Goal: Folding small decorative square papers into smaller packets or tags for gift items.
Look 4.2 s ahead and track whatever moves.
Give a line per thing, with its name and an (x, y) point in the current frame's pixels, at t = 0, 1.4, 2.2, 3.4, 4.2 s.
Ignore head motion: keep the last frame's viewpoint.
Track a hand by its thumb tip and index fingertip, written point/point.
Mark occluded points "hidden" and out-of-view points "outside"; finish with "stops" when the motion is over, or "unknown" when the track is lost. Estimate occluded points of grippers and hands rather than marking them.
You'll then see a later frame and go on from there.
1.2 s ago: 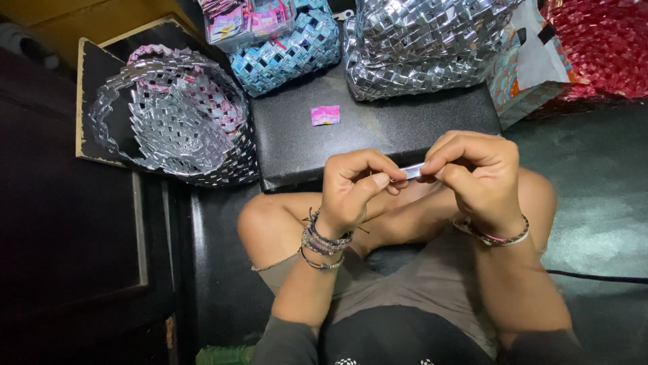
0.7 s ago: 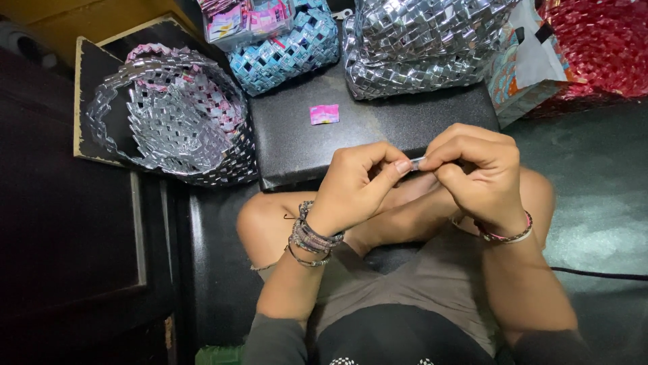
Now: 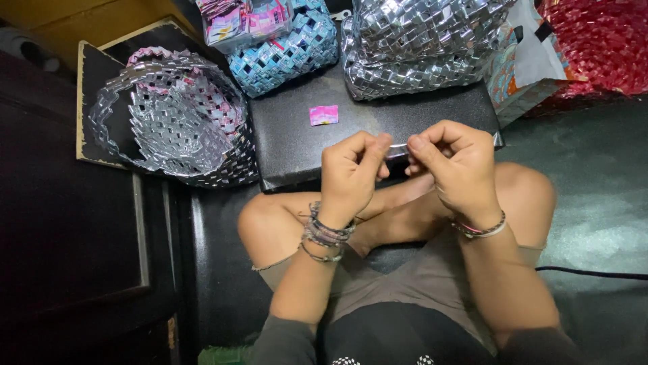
silver and pink foil wrapper: (399, 146) (397, 146) (401, 146) (412, 167) (416, 156)
left hand: (387, 135)/(388, 160) (382, 135)/(405, 125) (390, 150)/(390, 141) (400, 163)/(393, 174) (406, 155)/(408, 160)
right hand: (409, 138)/(411, 150) (435, 128)/(406, 142) (410, 141)/(404, 157) (434, 163)/(426, 171) (417, 153)/(415, 156)

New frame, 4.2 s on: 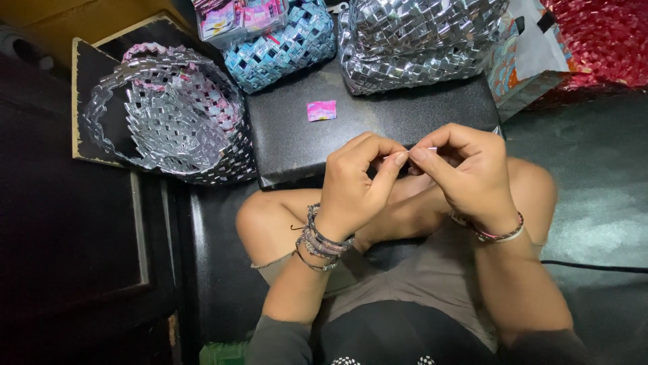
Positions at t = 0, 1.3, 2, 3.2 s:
silver and pink foil wrapper: (413, 152) (412, 143) (380, 147) (364, 148)
left hand: (402, 152)/(404, 156) (390, 143)/(398, 143) (374, 148)/(380, 155) (353, 148)/(355, 153)
right hand: (415, 149)/(413, 152) (421, 144)/(418, 134) (401, 142)/(402, 133) (376, 146)/(380, 158)

